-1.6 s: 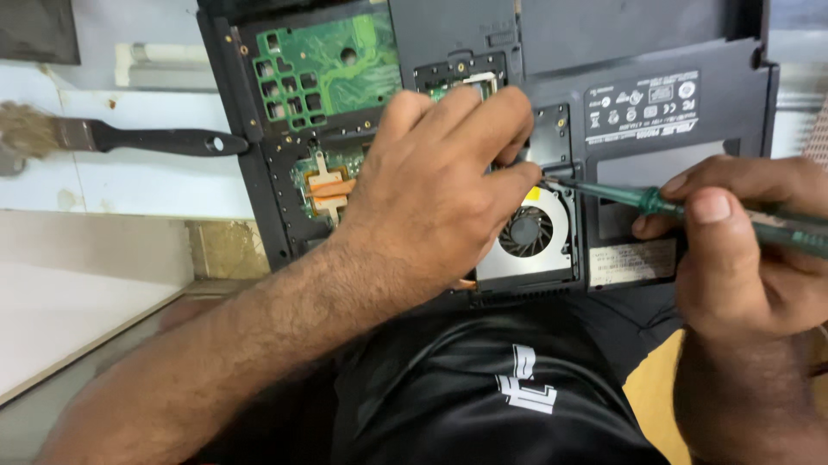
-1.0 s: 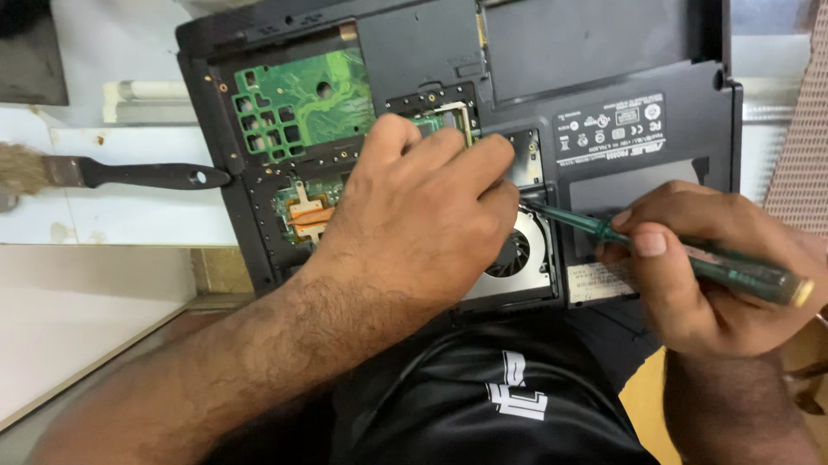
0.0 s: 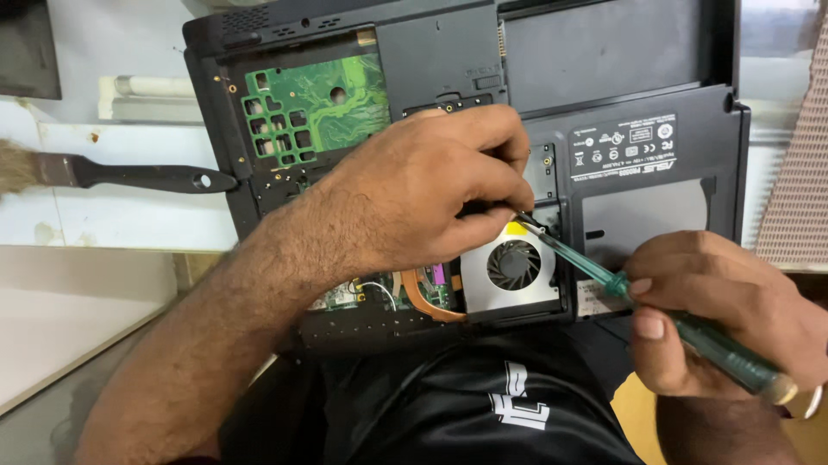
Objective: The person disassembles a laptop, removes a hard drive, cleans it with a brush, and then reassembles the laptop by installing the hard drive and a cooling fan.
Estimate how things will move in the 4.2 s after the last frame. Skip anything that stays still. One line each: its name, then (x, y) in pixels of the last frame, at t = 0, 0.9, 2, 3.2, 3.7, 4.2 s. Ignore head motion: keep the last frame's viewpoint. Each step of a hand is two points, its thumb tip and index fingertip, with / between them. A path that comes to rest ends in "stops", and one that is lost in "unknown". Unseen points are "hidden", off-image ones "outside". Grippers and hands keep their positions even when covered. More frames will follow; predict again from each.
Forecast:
green tester screwdriver: (657, 306) (635, 311) (640, 322) (677, 237) (665, 230) (676, 221)
left hand: (505, 212)/(519, 220) (496, 209)/(517, 220) (493, 210)/(498, 226) (493, 216)/(491, 232) stops
right hand: (644, 310)/(652, 298) (621, 326)/(629, 299) (658, 345)/(644, 330) (705, 207)/(685, 223) (670, 185)/(639, 235) (696, 176)/(664, 205)

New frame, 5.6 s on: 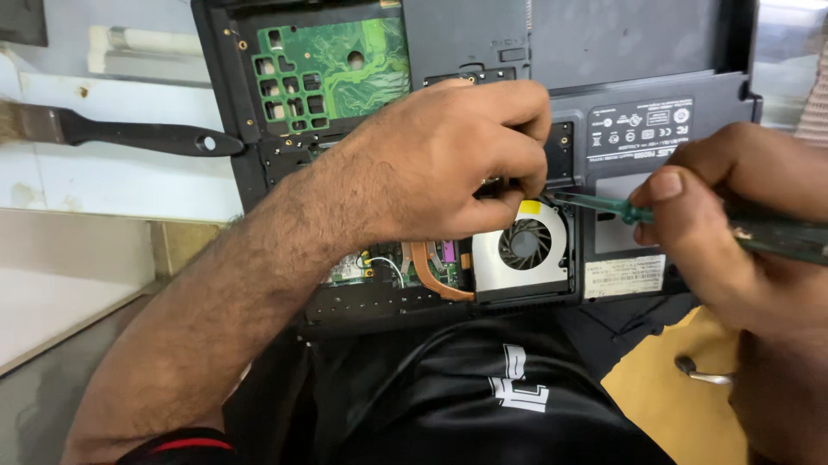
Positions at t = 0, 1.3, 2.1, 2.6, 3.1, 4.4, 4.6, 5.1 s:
green tester screwdriver: (692, 223) (662, 262) (658, 258) (695, 271) (655, 271) (805, 292) (770, 287) (781, 281)
left hand: (513, 199)/(514, 209) (519, 225)/(511, 216) (513, 227)/(510, 215) (513, 229)/(515, 214) (514, 230)/(523, 202) (523, 268)/(533, 234) (525, 323)/(517, 250) (539, 355)/(529, 272)
right hand: (656, 181)/(647, 213) (645, 256)/(650, 260) (643, 248)/(688, 283) (696, 260)/(696, 266) (646, 268)/(655, 271) (824, 299)/(801, 280) (809, 286)/(783, 283) outside/(791, 274)

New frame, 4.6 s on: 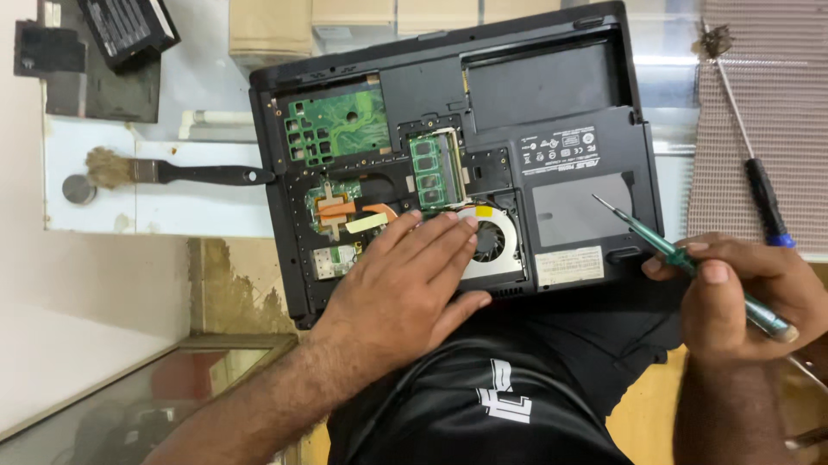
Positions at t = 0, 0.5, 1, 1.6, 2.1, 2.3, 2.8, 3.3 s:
green tester screwdriver: (690, 265) (699, 260) (687, 244) (752, 247) outside outside (795, 146) (795, 146)
long black screwdriver with blue cap and magnet: (745, 139) (745, 139) (745, 139) (745, 139) (745, 139) (745, 139) (745, 139) (814, 110)
left hand: (488, 304)/(477, 244) (500, 328)/(483, 256) (510, 357)/(503, 286) (521, 398)/(515, 333) (599, 432)/(562, 416) (597, 411)/(659, 419) (613, 452)/(589, 412) (553, 456)/(551, 409)
right hand: (719, 261)/(707, 265) (735, 268)/(716, 258) (741, 270)/(716, 246) (783, 295)/(782, 258) outside outside/(823, 176) (738, 201)/(773, 181) outside

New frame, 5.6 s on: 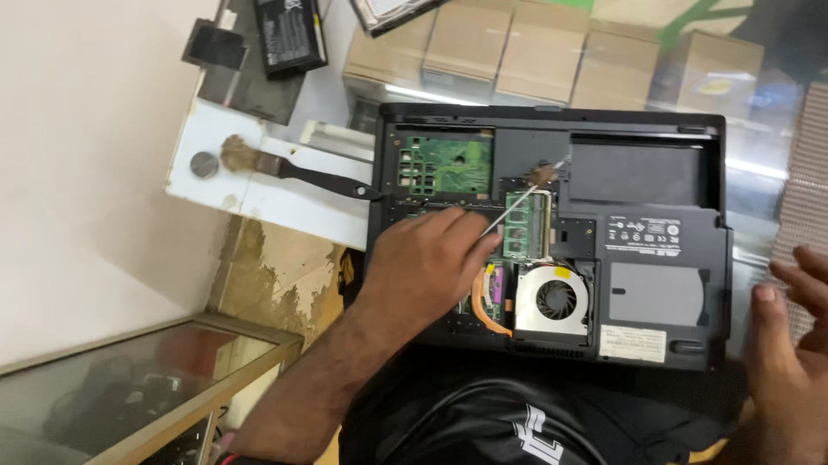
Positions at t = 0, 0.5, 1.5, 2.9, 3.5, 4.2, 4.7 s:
long black screwdriver with blue cap and magnet: (498, 222) (498, 179) (489, 176) stops
black-handled paintbrush: (300, 173) (300, 173) (608, 386) (693, 344) (707, 318) (672, 328) (708, 295)
left hand: (498, 247)/(477, 252) (522, 202)/(502, 187) (573, 393)/(580, 361) (542, 359)/(535, 335) (551, 370)/(543, 315) (548, 363)/(545, 312) (550, 362)/(544, 312)
right hand: (770, 280)/(780, 260) (761, 283)/(768, 274) (619, 464)/(621, 364) (666, 338)/(663, 369) (754, 316)/(720, 337) (639, 322)/(649, 326) (667, 273)/(679, 273)

